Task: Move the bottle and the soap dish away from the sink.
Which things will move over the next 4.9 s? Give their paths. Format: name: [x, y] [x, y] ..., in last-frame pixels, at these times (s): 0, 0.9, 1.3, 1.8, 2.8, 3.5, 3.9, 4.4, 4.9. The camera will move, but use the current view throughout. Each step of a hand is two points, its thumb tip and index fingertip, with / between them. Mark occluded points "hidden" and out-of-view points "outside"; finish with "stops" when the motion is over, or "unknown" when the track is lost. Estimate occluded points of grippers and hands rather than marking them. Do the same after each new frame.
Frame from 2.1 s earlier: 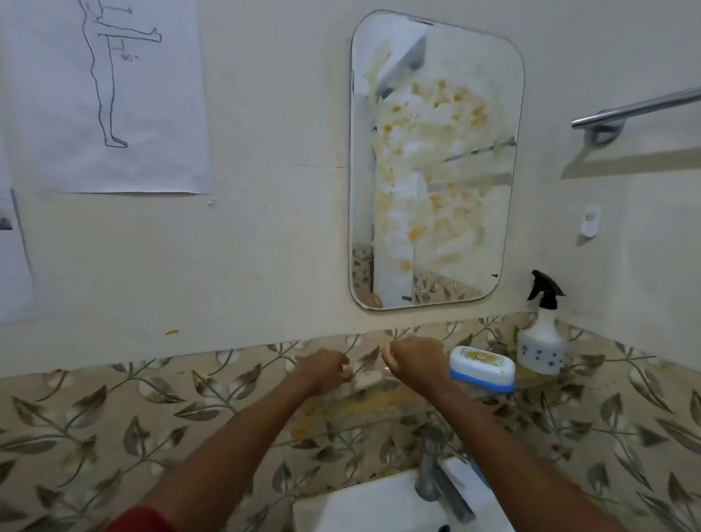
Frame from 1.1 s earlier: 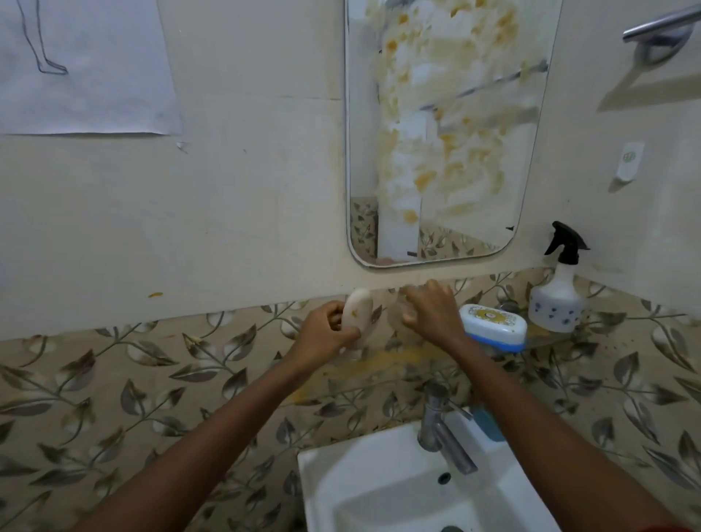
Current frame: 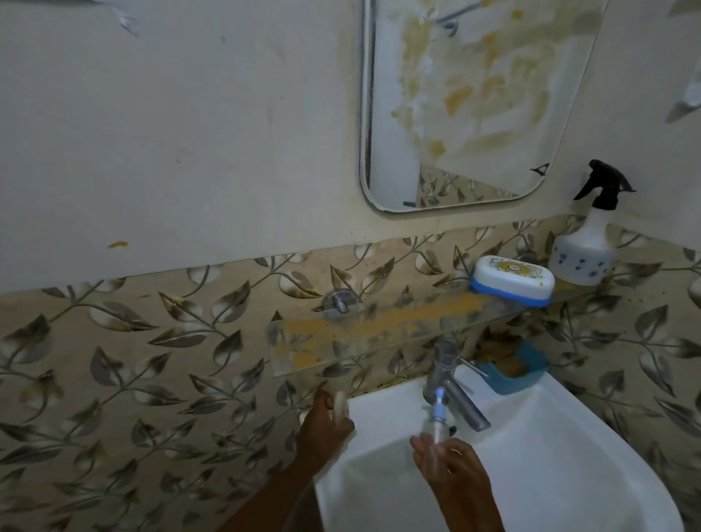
beige oval bottle: [341, 408] [337, 413] [337, 414] hidden hidden hidden hidden [340, 428] hidden
small clear bottle with blue nozzle: [438, 426] [374, 406] [376, 409] [376, 410] [376, 410] [376, 410] [376, 410] [376, 410] hidden
white and blue soap dish: [513, 281] [513, 281] [513, 281] [513, 281] [496, 378] [413, 398] [415, 404] [430, 423] hidden
left hand: [349, 421]/[334, 410] [358, 424]/[331, 400] [357, 437]/[324, 401] [343, 398]/[336, 366] [355, 384]/[369, 368] [345, 394]/[367, 380] [390, 409]/[406, 406] [468, 254]/[485, 257] [453, 143]/[472, 140]
right hand: [417, 484]/[427, 455] [376, 424]/[368, 404] [379, 428]/[375, 394] [510, 318]/[502, 302] [501, 404]/[536, 357] [393, 420]/[430, 398] [406, 430]/[423, 411] [560, 276]/[570, 285] [593, 204]/[605, 201]

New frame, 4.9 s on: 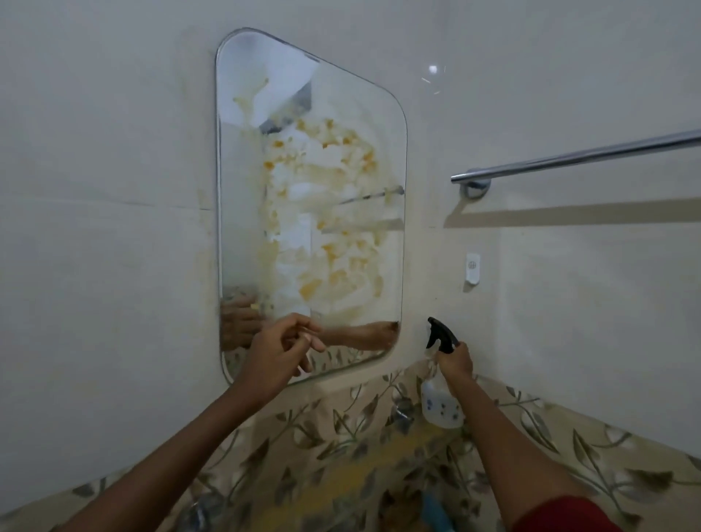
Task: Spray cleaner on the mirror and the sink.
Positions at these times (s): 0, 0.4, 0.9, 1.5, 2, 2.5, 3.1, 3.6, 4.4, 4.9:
white spray bottle with black trigger: [441, 387] [438, 362] [369, 308] [360, 271] [433, 287] [453, 352] [451, 398] [495, 426] [489, 363] [460, 327]
left hand: [304, 333]/[319, 331] [313, 345]/[325, 339] [394, 360]/[351, 286] [237, 254]/[227, 210] [233, 277]/[223, 210] stops
right hand: [438, 354]/[447, 348] [430, 327]/[441, 320] [352, 249]/[367, 241] [351, 166]/[350, 181] [427, 198]/[425, 207] [397, 263]/[399, 281] [408, 332]/[403, 340] [460, 365]/[460, 382] [469, 267]/[468, 277] [426, 212]/[430, 224]

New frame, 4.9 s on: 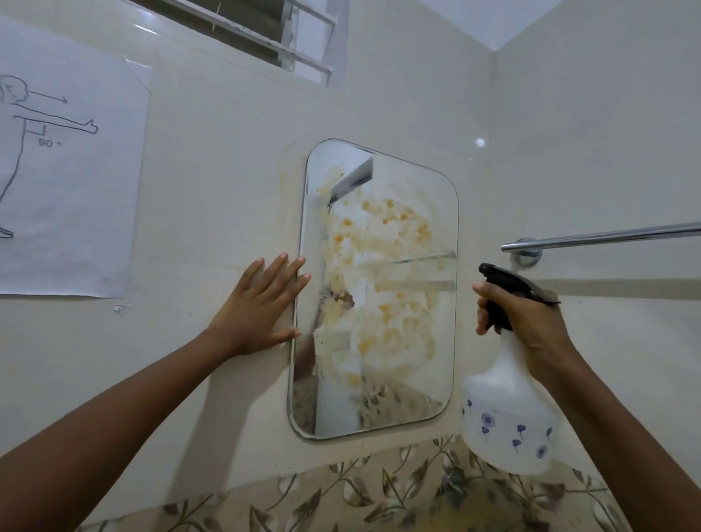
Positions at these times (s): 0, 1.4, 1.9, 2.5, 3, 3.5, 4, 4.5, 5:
white spray bottle with black trigger: [509, 393] outside outside outside outside outside outside outside outside
left hand: [300, 328]/[301, 273] [294, 326]/[297, 275] [194, 481]/[212, 472] [183, 525]/[203, 515] [265, 517]/[282, 513] [290, 507]/[308, 507] [309, 502]/[324, 505] [281, 496]/[300, 500] [223, 523]/[242, 525]
right hand: [475, 285]/[479, 295] [506, 430]/[505, 455] outside outside outside outside outside [516, 530]/outside outside

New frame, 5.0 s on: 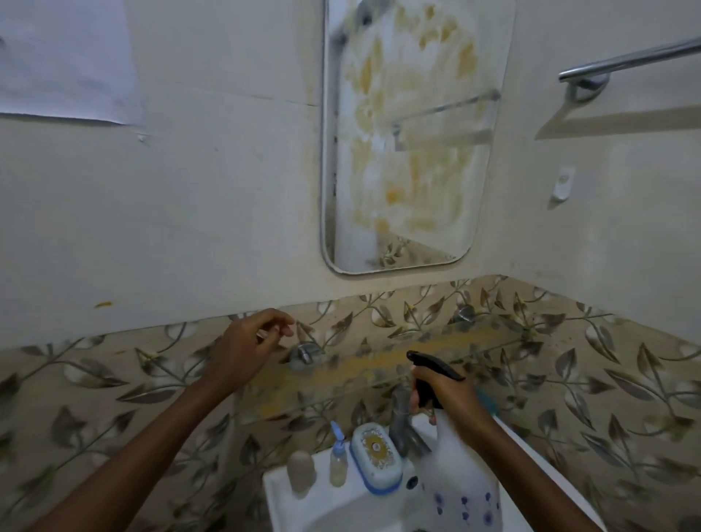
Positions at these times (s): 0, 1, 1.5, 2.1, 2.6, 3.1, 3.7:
white spray bottle with black trigger: [455, 466] [439, 488] [530, 449] [559, 458] [515, 490] [499, 444] [438, 421]
left hand: [278, 324]/[293, 325] [253, 339]/[271, 339] [318, 330]/[335, 331] [382, 339]/[397, 332] [498, 414]/[489, 401] [501, 372]/[511, 362] [439, 348]/[447, 347]
right hand: [411, 369]/[406, 384] [397, 391]/[399, 416] [498, 362]/[497, 376] [511, 380]/[505, 381] [473, 441]/[465, 399] [495, 423]/[496, 410] [437, 402]/[440, 392]

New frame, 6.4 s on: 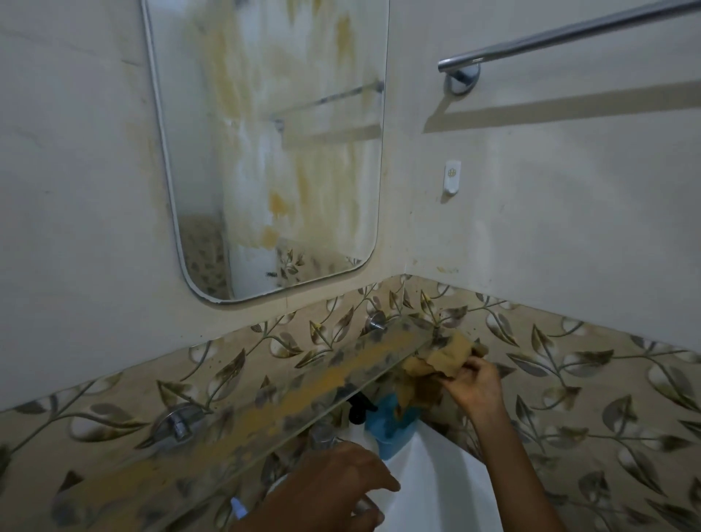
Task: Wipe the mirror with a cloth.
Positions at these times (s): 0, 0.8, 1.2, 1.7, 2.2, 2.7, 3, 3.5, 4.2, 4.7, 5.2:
brown cloth: [435, 369] [319, 467] [257, 452] [272, 437] [250, 415] [231, 388] [233, 367] [231, 380] [285, 266] [290, 242] [349, 218]
left hand: [390, 495]/[413, 475] [259, 356]/[298, 363] [227, 354]/[280, 360] [200, 360]/[233, 376] [115, 319]/[151, 324] [117, 355]/[127, 316] [117, 300]/[131, 318] [234, 264]/[272, 298] [169, 126]/[167, 82] [163, 129]/[152, 63] [163, 127]/[152, 58]
right hand: [454, 360]/[441, 349] [381, 355]/[367, 320] [266, 392]/[275, 400] [366, 326]/[341, 326] [341, 383]/[359, 302] [340, 326]/[334, 311] [333, 299]/[334, 303] [216, 280]/[196, 299] [289, 254]/[307, 233] [263, 253]/[291, 225] [335, 207]/[357, 195]

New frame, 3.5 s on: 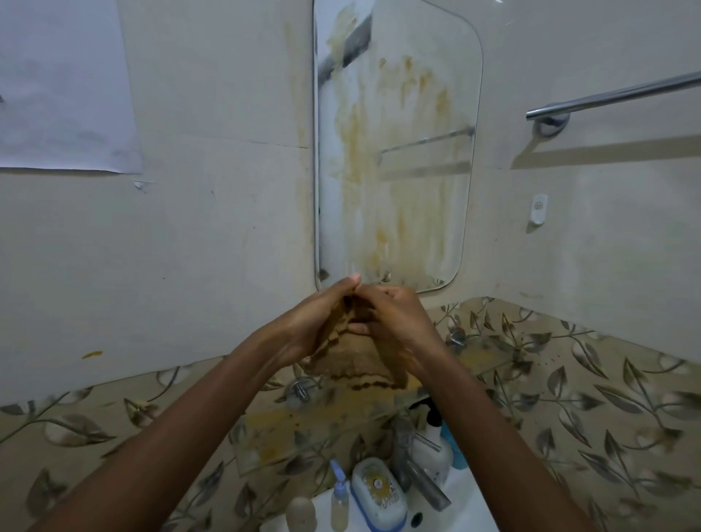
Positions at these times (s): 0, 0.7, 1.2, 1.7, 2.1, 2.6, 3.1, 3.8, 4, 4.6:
brown cloth: [356, 353] [388, 281] [390, 263] [437, 246] [330, 241] [450, 217] [423, 191] [348, 140] [387, 136] [449, 160]
left hand: [362, 278]/[382, 303] [325, 187]/[323, 158] [315, 186]/[313, 145] [316, 185]/[314, 143] [306, 172]/[314, 143] [303, 173]/[313, 145] [303, 175]/[314, 146] [305, 141]/[308, 90] [311, 118]/[309, 80] [312, 118]/[309, 77]
right hand: [351, 287]/[340, 298] [393, 273]/[405, 257] [369, 270]/[391, 250] [426, 237]/[445, 227] [300, 248]/[305, 217] [440, 208]/[458, 200] [404, 186]/[428, 169] [321, 146]/[328, 111] [365, 137]/[382, 109] [436, 146]/[459, 134]

